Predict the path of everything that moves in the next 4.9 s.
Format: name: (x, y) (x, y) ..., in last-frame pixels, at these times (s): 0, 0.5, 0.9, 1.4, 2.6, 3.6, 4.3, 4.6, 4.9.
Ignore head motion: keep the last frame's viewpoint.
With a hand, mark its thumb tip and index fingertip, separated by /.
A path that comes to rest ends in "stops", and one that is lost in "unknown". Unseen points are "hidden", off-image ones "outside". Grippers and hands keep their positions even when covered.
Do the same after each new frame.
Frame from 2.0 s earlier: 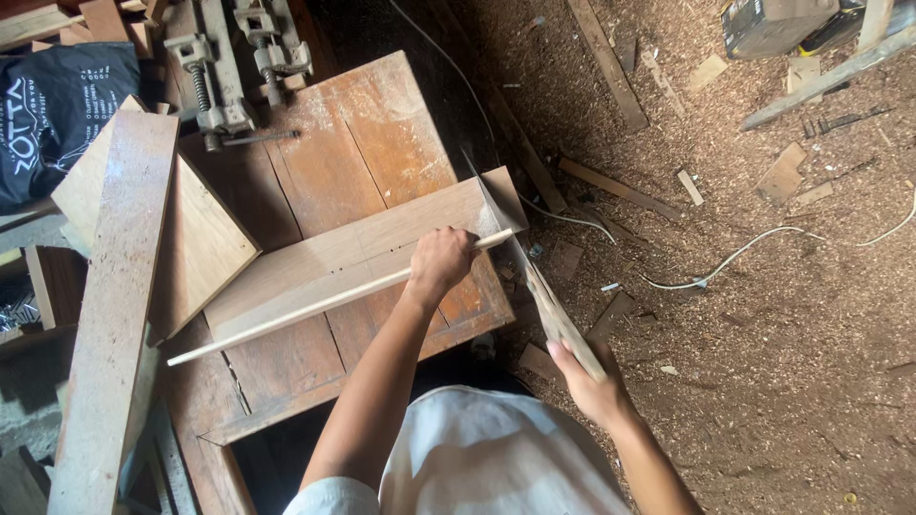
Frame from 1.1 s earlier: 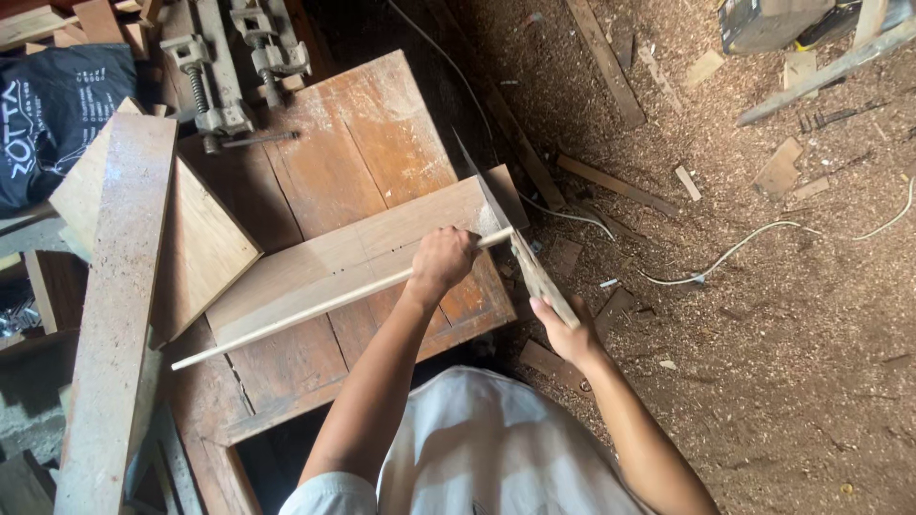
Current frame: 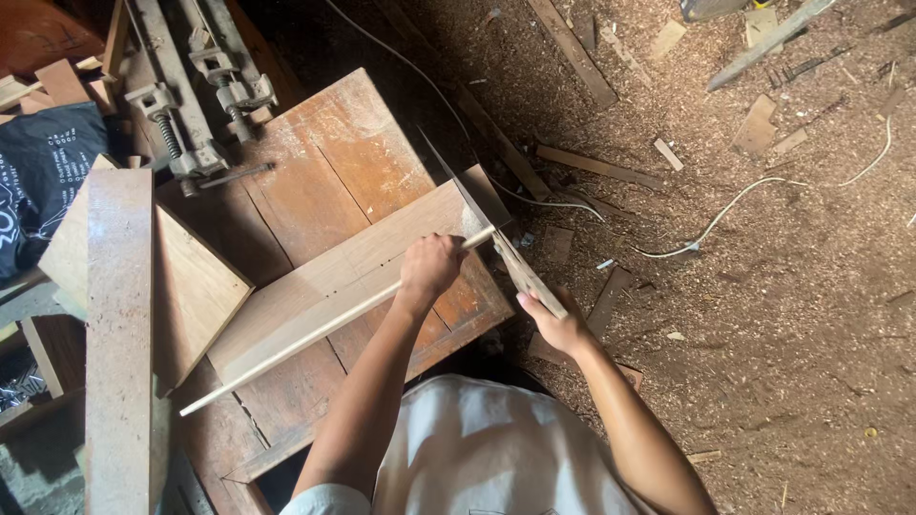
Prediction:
hand saw with wooden handle: (505, 249) (527, 279) (511, 260) (525, 276) (502, 240) (519, 274) (503, 247) (531, 287) (508, 244)
right hand: (526, 298)/(538, 317) (550, 332)/(559, 352) (531, 302)/(536, 317) (549, 335)/(564, 355) (522, 289)/(538, 313) (542, 327)/(556, 352) (523, 299)/(533, 321) (557, 351)/(569, 379) (525, 292)/(527, 310)

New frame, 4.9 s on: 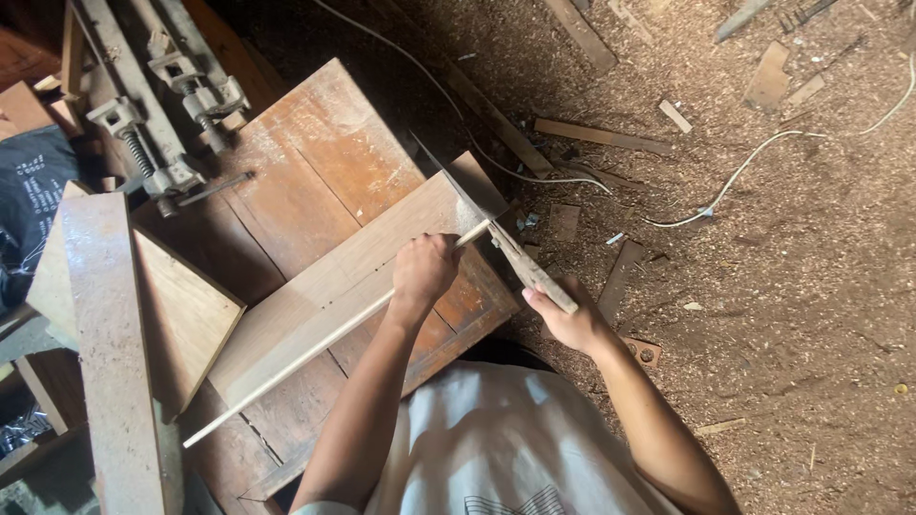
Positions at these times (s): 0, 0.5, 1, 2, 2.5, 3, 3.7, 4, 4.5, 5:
hand saw with wooden handle: (505, 243) (510, 249) (535, 273) (528, 271) (513, 258) (500, 247) (527, 269) (525, 264) (514, 250) (508, 229)
left hand: (463, 248)/(447, 251) (461, 247)/(450, 249) (460, 249)/(446, 249) (456, 242)/(441, 245) (450, 241)/(441, 252) (451, 243)/(439, 252) (448, 242)/(437, 247) (451, 243)/(437, 247) (446, 238)/(437, 235) (445, 243)/(443, 237)
right hand: (527, 292)/(532, 311) (538, 297)/(553, 319) (570, 329)/(569, 336) (568, 332)/(594, 358) (551, 316)/(575, 338) (535, 295)/(555, 314) (566, 321)/(555, 300) (570, 326)/(570, 331) (549, 309)/(552, 325) (551, 281)/(553, 279)

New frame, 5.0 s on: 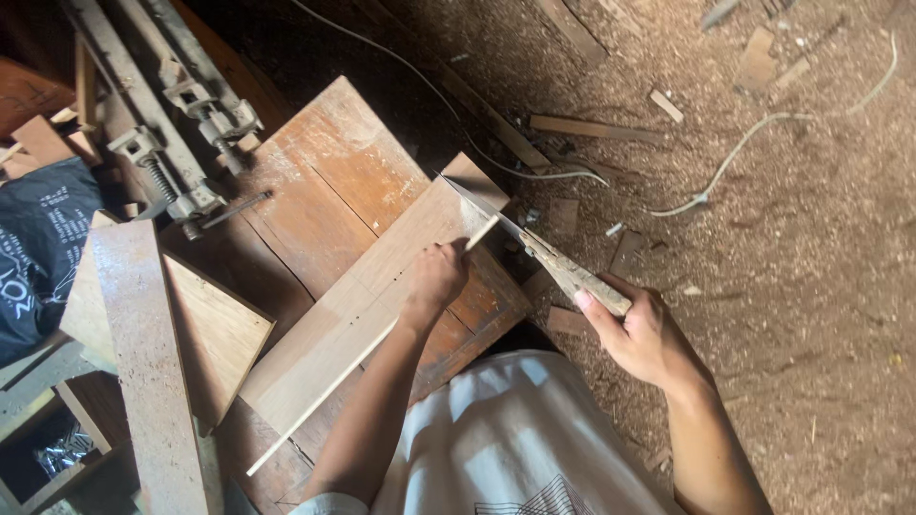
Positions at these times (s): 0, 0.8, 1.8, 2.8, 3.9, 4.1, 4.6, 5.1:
hand saw with wooden handle: (538, 249) (531, 229) (529, 224) (532, 267) (539, 281) (510, 250) (516, 259) (541, 285)
right hand: (583, 299)/(582, 294) (572, 264)/(586, 280) (584, 253)/(583, 270) (574, 320)/(585, 332) (586, 336)/(583, 353) (546, 289)/(548, 307) (560, 302)/(545, 294) (587, 334)/(594, 359)

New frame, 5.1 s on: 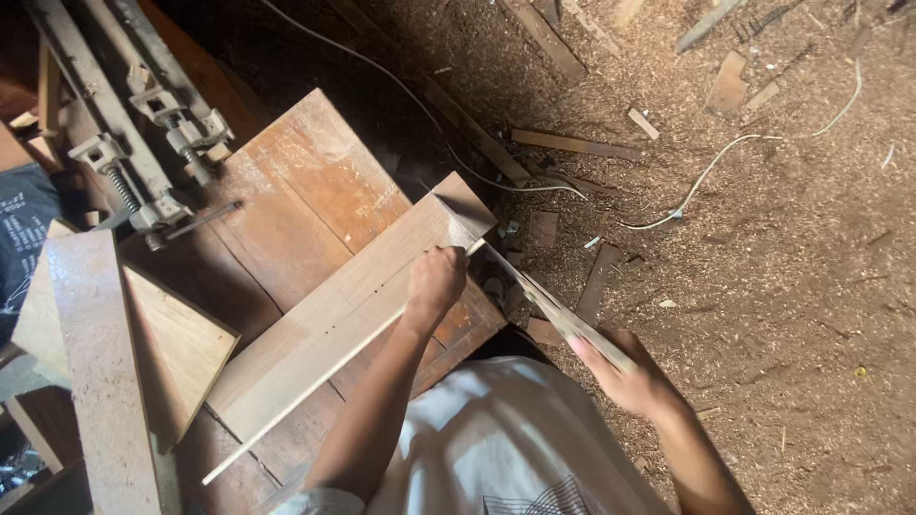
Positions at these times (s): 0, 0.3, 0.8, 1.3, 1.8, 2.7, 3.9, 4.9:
hand saw with wooden handle: (534, 289) (523, 281) (518, 274) (504, 261) (504, 256) (540, 285) (526, 280) (537, 294)
right hand: (580, 338)/(586, 363) (571, 335)/(572, 357) (578, 324)/(572, 345) (549, 303)/(544, 314) (543, 302)/(534, 304) (582, 329)/(580, 352) (567, 326)/(564, 341) (576, 348)/(584, 372)

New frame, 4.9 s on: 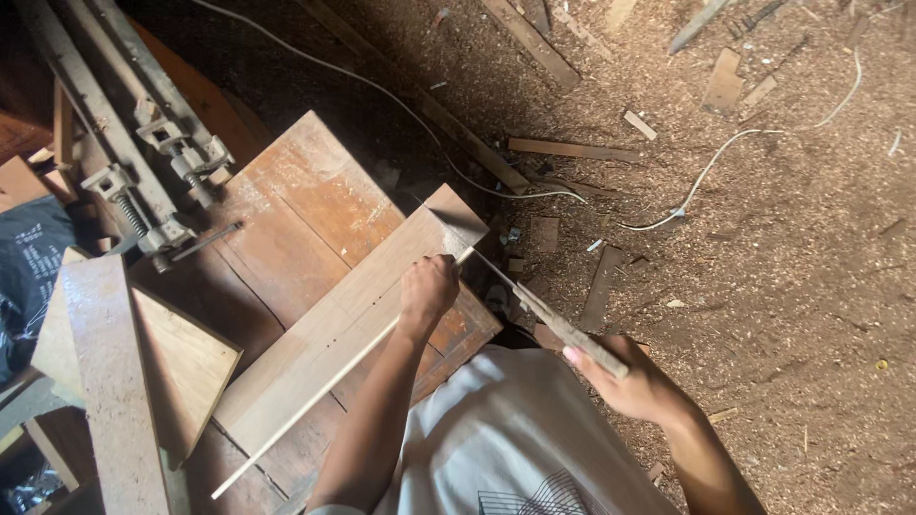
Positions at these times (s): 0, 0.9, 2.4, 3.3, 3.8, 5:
hand saw with wooden handle: (530, 300) (478, 255) (531, 293) (480, 245) (494, 263) (490, 263)
right hand: (571, 353)/(581, 376) (509, 295)/(514, 306) (573, 343)/(581, 362) (506, 274)/(500, 272) (541, 302)/(534, 305) (529, 301)/(537, 321)

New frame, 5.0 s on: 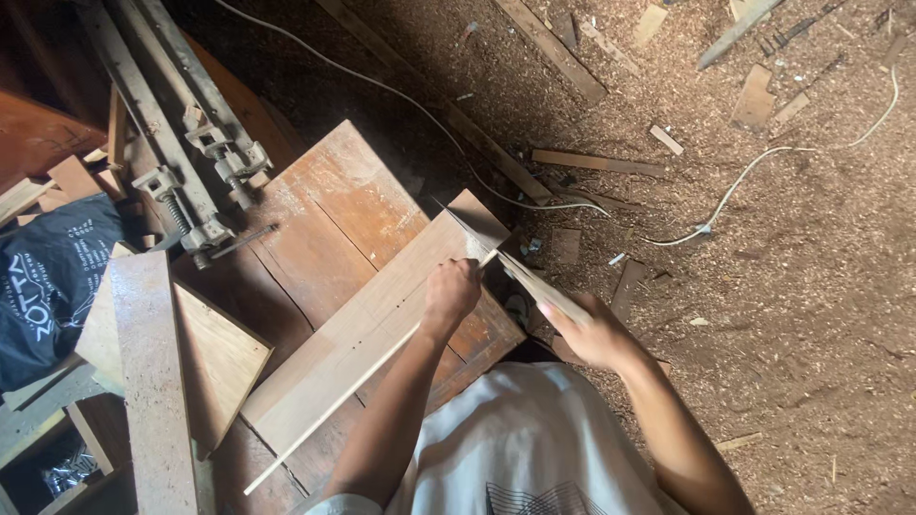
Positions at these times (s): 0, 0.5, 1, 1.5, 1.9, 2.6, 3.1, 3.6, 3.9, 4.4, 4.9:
hand saw with wooden handle: (514, 269) (538, 288) (510, 266) (512, 264) (512, 265) (512, 265) (511, 268) (504, 260) (544, 297) (536, 292) (565, 303)
left hand: (484, 269)/(473, 276) (483, 274)/(474, 278) (468, 273)/(460, 250) (422, 294)/(404, 275) (422, 289)/(408, 272) (440, 281)/(436, 281) (474, 290)/(453, 303) (470, 288)/(461, 286) (471, 290)/(463, 287) (491, 277)/(471, 293) (495, 272)/(486, 270)
right hand: (551, 309)/(558, 330) (581, 331)/(570, 312) (540, 305)/(541, 313) (549, 312)/(543, 308) (550, 308)/(546, 298) (548, 305)/(544, 303) (548, 306)/(539, 290) (535, 292)/(532, 287) (584, 346)/(586, 359) (572, 336)/(569, 336) (613, 358)/(620, 365)

